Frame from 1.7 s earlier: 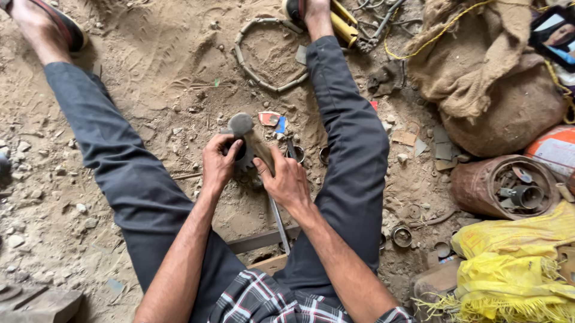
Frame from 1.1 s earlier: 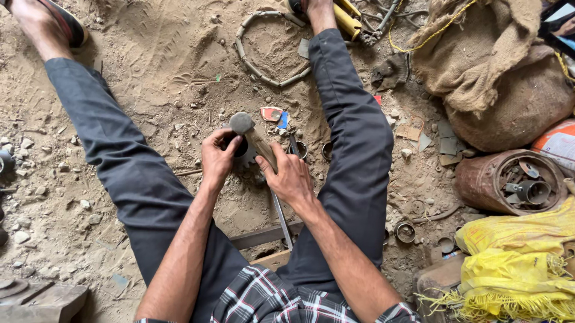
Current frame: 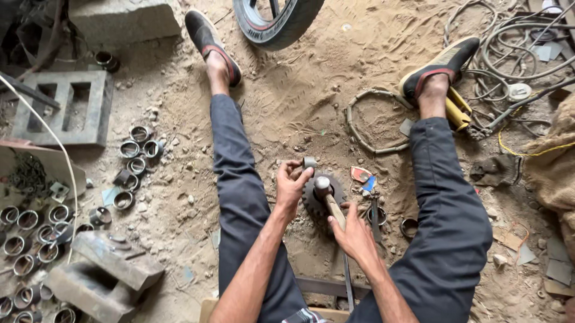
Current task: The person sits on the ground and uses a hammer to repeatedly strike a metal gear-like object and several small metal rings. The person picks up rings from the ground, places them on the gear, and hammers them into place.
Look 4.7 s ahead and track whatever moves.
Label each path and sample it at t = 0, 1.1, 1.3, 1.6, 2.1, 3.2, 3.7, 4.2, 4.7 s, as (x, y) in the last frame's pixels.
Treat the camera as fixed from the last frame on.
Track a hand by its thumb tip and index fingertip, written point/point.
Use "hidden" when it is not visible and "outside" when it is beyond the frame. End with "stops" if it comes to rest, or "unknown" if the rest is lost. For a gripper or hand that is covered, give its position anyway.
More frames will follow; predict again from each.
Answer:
wooden-handled hammer: (332, 205) (332, 200) (334, 197) (336, 199) (333, 195) (323, 196) (331, 191) stops
small steel ring: (308, 165) (301, 163) (262, 154) hidden hidden hidden hidden hidden (121, 212)
left hand: (311, 170)/(301, 162) (295, 173)/(295, 151) (266, 166)/(250, 149) (160, 199)/(134, 197) (156, 204)/(122, 192) (154, 187)/(133, 181) (142, 210)/(125, 196) (133, 228)/(129, 206) (129, 230)/(123, 216)
right hand: (332, 216)/(346, 201) (330, 214)/(343, 207) (332, 210)/(343, 199) (333, 210)/(343, 200) (331, 209)/(342, 197) (324, 222)/(330, 192) (332, 220)/(338, 190) stops

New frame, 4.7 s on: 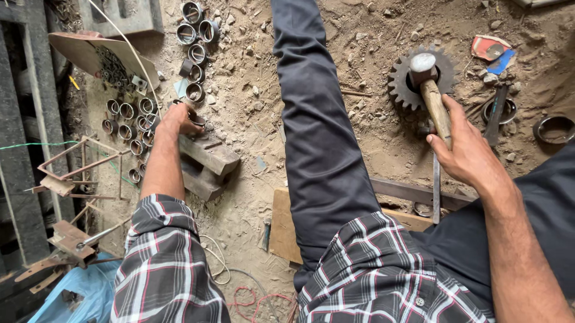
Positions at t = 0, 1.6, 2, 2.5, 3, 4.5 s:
wooden-handled hammer: (434, 102) (531, 123) (479, 137) (484, 142) (473, 132) (467, 129)
left hand: (201, 133)/(194, 119) (416, 78)/(401, 31) (482, 135)/(487, 91) (481, 121)/(495, 83) (474, 113)/(484, 81) (459, 116)/(474, 84)
right hand: (430, 138)/(448, 95) (530, 134)/(545, 109) outside (559, 296)/outside (558, 317)/outside outside

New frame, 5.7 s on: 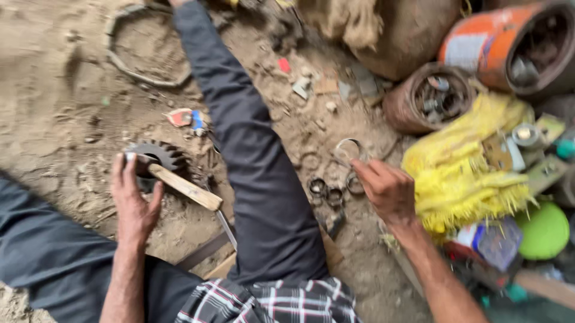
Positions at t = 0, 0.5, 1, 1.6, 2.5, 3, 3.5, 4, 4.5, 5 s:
wooden-handled hammer: (172, 179) (175, 178) (160, 165) (165, 168) (163, 171) (166, 173) (166, 174) (167, 175) (162, 174) (155, 160)
small steel ring: (348, 151) (134, 140) (115, 159) (78, 173) (73, 185) (74, 187) (74, 188) (80, 184) (77, 184) (110, 172)
left hand: (161, 183)/(133, 155) (169, 189)/(125, 157) (140, 172)/(116, 153) (99, 172)/(78, 169) (90, 181)/(76, 184) (89, 182)/(77, 185) (90, 183)/(79, 186) (84, 183)/(88, 185) (94, 179)/(76, 180) (136, 175)/(106, 168)
right hand: (362, 170)/(357, 161) (160, 164)/(163, 155) (158, 167)/(164, 156) (185, 189)/(178, 163) (176, 191)/(172, 163) (179, 192)/(186, 177) (180, 196)/(194, 184) (191, 194)/(195, 183) (181, 195)/(191, 187) (166, 181)/(179, 177)

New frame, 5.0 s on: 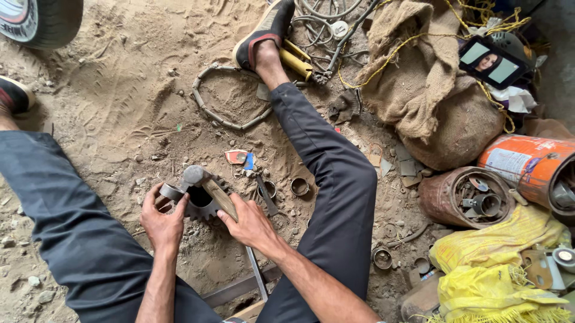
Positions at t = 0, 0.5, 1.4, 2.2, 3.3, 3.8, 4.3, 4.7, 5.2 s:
wooden-handled hammer: (215, 191) (203, 202) (206, 192) (207, 205) (203, 203) (208, 195) (217, 182) (246, 180) (227, 181)
left hand: (188, 199)/(164, 185) (193, 201)/(176, 185) (195, 197)/(173, 182) (194, 203)/(170, 184) (195, 202)/(171, 185) (197, 202)/(172, 185) (198, 198)/(172, 184) (193, 191)/(173, 184) (193, 197)/(170, 190)
right hand: (220, 214)/(230, 212) (208, 221)/(219, 213) (208, 212)/(217, 200) (211, 223)/(218, 216) (214, 223)/(222, 220) (215, 214)/(221, 214) (222, 204)/(221, 194) (250, 200)/(259, 198) (231, 201)/(240, 199)

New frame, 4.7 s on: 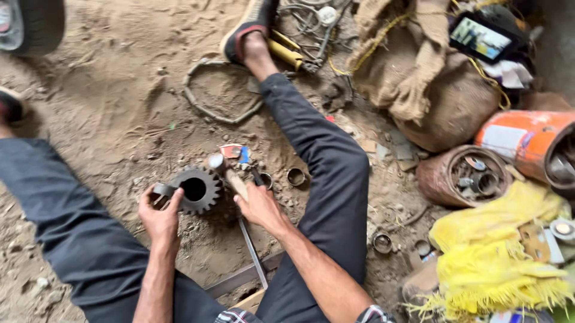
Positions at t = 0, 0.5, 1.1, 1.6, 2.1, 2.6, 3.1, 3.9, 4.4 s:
wooden-handled hammer: (233, 179) (210, 181) (209, 188) (210, 188) (207, 188) (208, 187) (207, 185) (212, 186) (206, 186)
left hand: (180, 192)/(160, 186) (179, 198)/(157, 192) (180, 195)/(158, 189) (179, 196)/(157, 190) (178, 197)/(155, 190) (179, 196)/(155, 190) (174, 192)/(146, 185) (188, 188)/(157, 175) (177, 189)/(147, 179)
right hand: (237, 198)/(246, 195) (215, 200)/(225, 198) (218, 209)/(230, 208) (216, 209)/(228, 207) (215, 210)/(227, 206) (215, 210)/(227, 208) (215, 209)/(226, 206) (215, 206)/(226, 195) (214, 207)/(224, 204)

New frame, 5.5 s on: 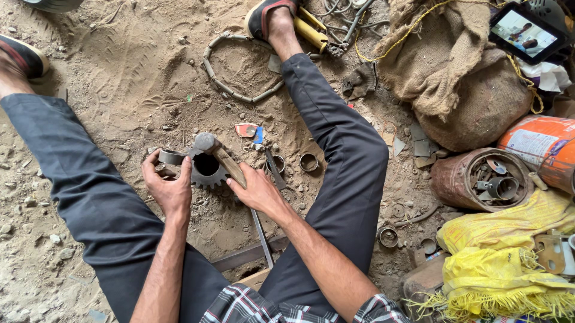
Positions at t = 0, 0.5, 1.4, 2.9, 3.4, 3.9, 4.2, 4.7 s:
wooden-handled hammer: (226, 160) (225, 160) (215, 171) (203, 178) (208, 173) stops
small steel ring: (172, 158) (172, 160) (179, 165) (174, 176) (177, 170) (179, 167) hidden hidden
left hand: (188, 159)/(160, 153) (190, 159)/(171, 157) (200, 168)/(178, 152) (195, 171)/(182, 159) (198, 172)/(177, 154) stops
right hand: (229, 181)/(240, 181) (228, 180)/(239, 179) (217, 187)/(228, 183) (207, 195)/(223, 192) (211, 189)/(228, 191) stops

